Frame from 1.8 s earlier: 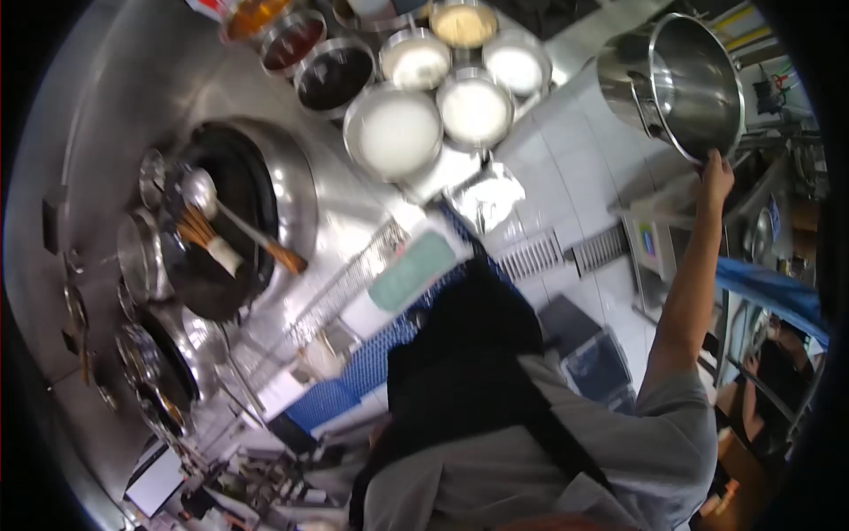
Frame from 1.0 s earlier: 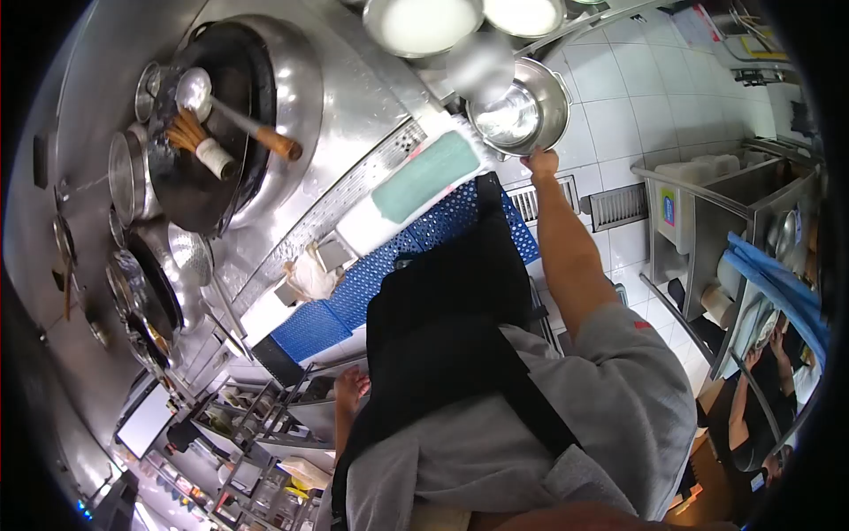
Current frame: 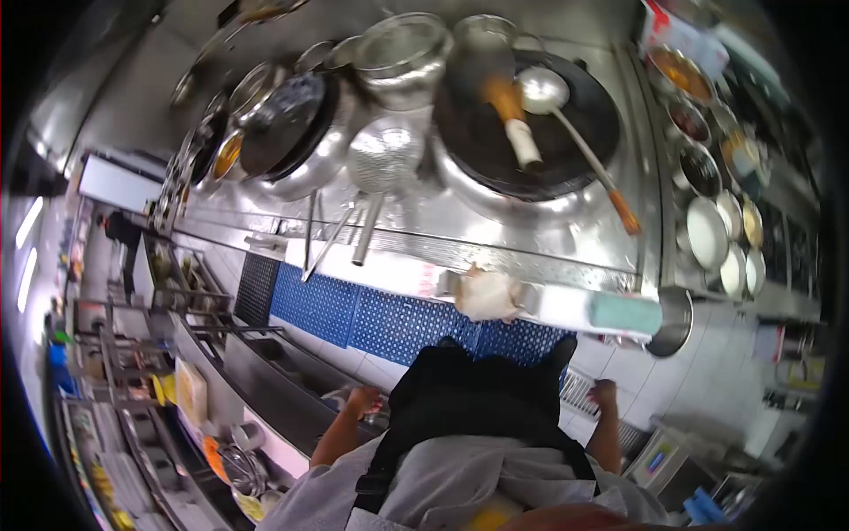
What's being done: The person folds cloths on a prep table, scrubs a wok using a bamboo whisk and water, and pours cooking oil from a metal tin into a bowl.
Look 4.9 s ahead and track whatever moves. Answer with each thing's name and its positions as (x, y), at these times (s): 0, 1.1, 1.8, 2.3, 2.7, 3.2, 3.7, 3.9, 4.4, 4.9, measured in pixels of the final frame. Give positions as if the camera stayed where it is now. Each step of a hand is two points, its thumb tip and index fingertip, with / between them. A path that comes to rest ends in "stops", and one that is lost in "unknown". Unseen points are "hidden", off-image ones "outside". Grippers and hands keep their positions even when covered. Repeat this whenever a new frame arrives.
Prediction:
fine mesh strainer with wire handle: hidden hidden hidden (177, 161) (177, 161) (162, 143) (222, 154) stops
left hand: (377, 389)/(381, 391) (351, 456)/(354, 459) (230, 363)/(232, 363) (200, 333)/(203, 330) (190, 317)/(193, 315) (193, 295)/(196, 293) (176, 240)/(179, 236) (180, 238)/(185, 233) (234, 283)/(243, 281) (288, 282)/(288, 285)
right hand: (592, 383)/(592, 386) outside (198, 235)/(199, 238) (190, 285)/(195, 285) (166, 199)/(180, 202) (160, 194)/(161, 187) (210, 228)/(210, 210) (209, 240)/(213, 224) (270, 333)/(281, 332) (298, 329)/(309, 328)

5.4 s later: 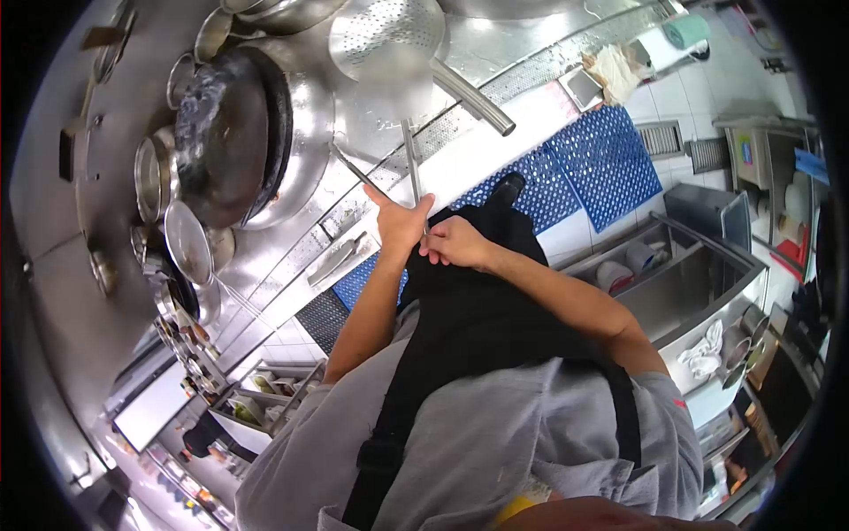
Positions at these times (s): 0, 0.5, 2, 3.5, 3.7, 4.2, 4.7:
metal tongs: (395, 179) (372, 157) hidden (386, 144) stops
white cloth: (703, 352) (703, 352) (741, 299) hidden hidden hidden hidden
left hand: (430, 196)/(366, 191) (398, 182)/(369, 180) (767, 314)/(760, 313) (750, 80)/(738, 73) (644, 92)/(615, 58) (437, 158)/(423, 145) unknown
right hand: (425, 242)/(427, 253) (441, 242)/(452, 250) (769, 349)/(779, 326) unknown

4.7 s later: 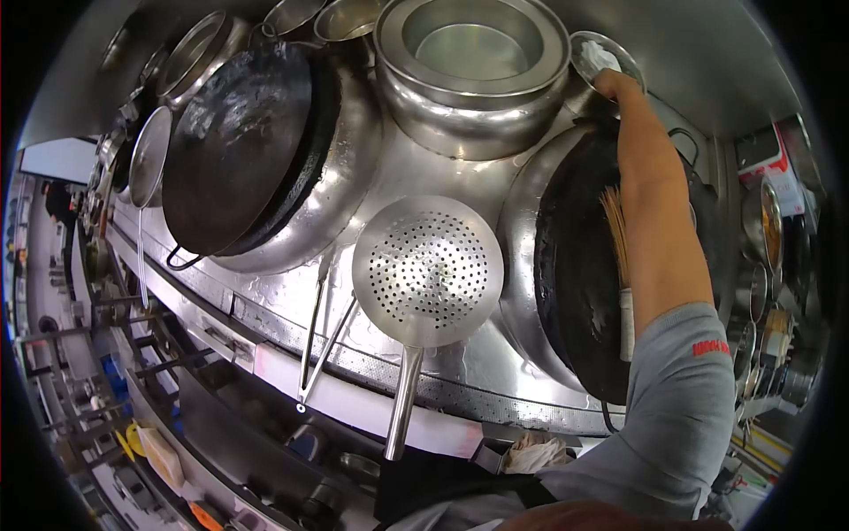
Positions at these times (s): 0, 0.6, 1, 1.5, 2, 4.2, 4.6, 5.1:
white cloth: (661, 54) (631, 51) (603, 190) (506, 389) (520, 437) hidden (543, 491) (547, 490)

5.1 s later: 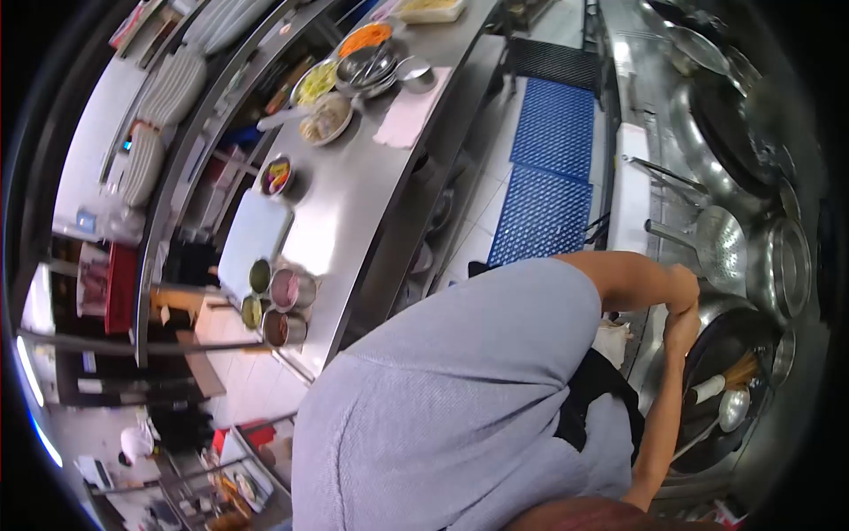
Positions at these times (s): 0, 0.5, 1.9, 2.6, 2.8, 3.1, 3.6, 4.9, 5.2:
white cloth: (689, 325) (682, 333) hidden hidden hidden hidden hidden hidden (305, 235)
left hand: (678, 310)/(681, 306) (668, 332)/(685, 341) (340, 330)/(343, 326) (375, 394)/(369, 398) (355, 413)/(354, 407) (346, 445)/(353, 442) (357, 476)/(356, 469) (365, 433)/(366, 439) (351, 422)/(352, 422)
right hand: (681, 308)/(694, 290) (676, 333)/(671, 328) (506, 283)/(507, 277) (436, 343)/(441, 335) (400, 365)/(401, 355) (376, 407)/(382, 408) (390, 399)/(398, 401) (415, 374)/(422, 367) (378, 397)/(385, 393)

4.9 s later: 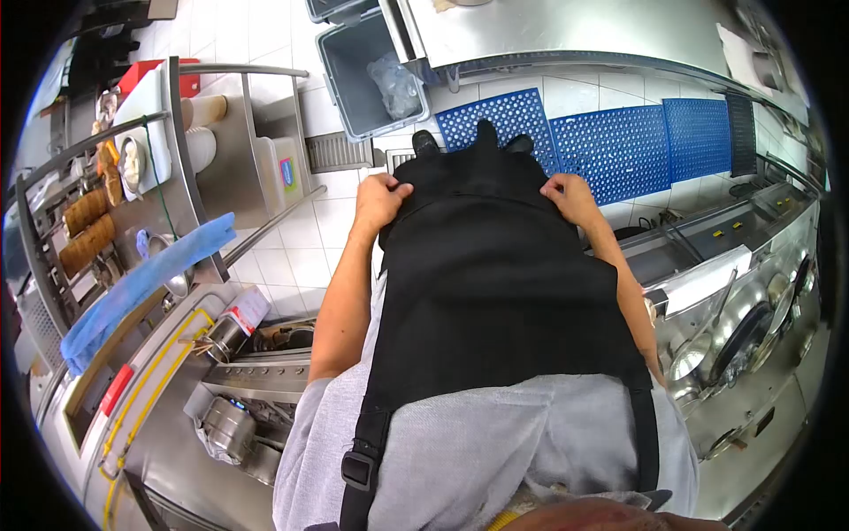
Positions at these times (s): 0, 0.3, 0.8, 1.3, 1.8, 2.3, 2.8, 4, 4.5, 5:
white cloth: hidden outside outside outside outside outside hidden (789, 129) (779, 169) (790, 175)
left hand: (406, 185)/(392, 189) (433, 173)/(422, 166) (459, 182)/(461, 181) (449, 191)/(455, 185) (433, 175)/(423, 181) (654, 53)/(649, 44) (733, 65)/(733, 43) unknown
right hand: (547, 184)/(552, 182) (524, 186)/(519, 180) (506, 180)/(495, 176) (539, 161)/(535, 160) (578, 190)/(577, 189) outside unknown

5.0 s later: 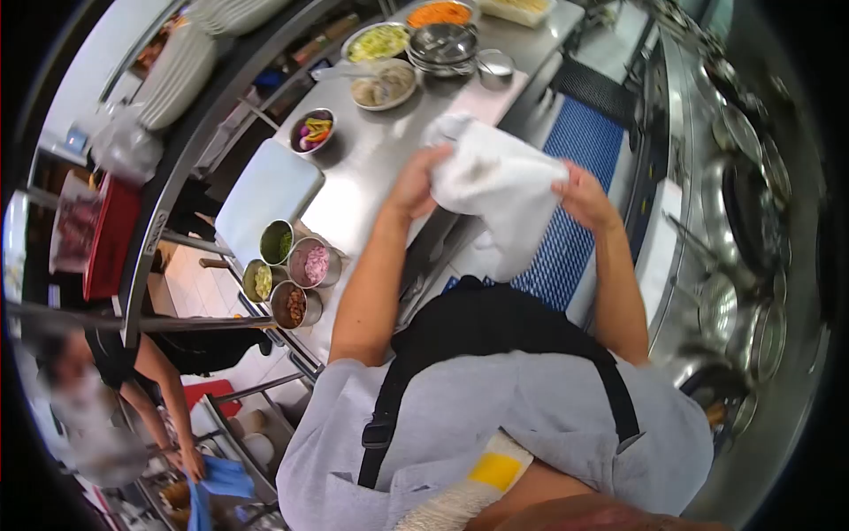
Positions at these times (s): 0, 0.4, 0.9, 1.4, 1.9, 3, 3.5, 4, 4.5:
white cloth: (497, 186) (499, 170) (477, 128) (477, 87) (499, 101) (353, 172) (381, 190) (388, 196) (380, 161)
left hand: (448, 145)/(470, 141) (452, 151)/(466, 144) (397, 57)/(416, 59) (367, 16)/(402, 23) (366, 84)/(374, 56) (261, 191)/(251, 170) (373, 267)/(367, 257) (327, 190)/(320, 182) (334, 197)/(329, 195)
right hand: (553, 185)/(539, 164) (539, 147)/(534, 125) (587, 60)/(582, 43) (576, 26)/outside (565, 51)/(556, 41) (422, 73)/(414, 66) (468, 163)/(462, 163) (374, 136)/(377, 133) (421, 116)/(419, 118)

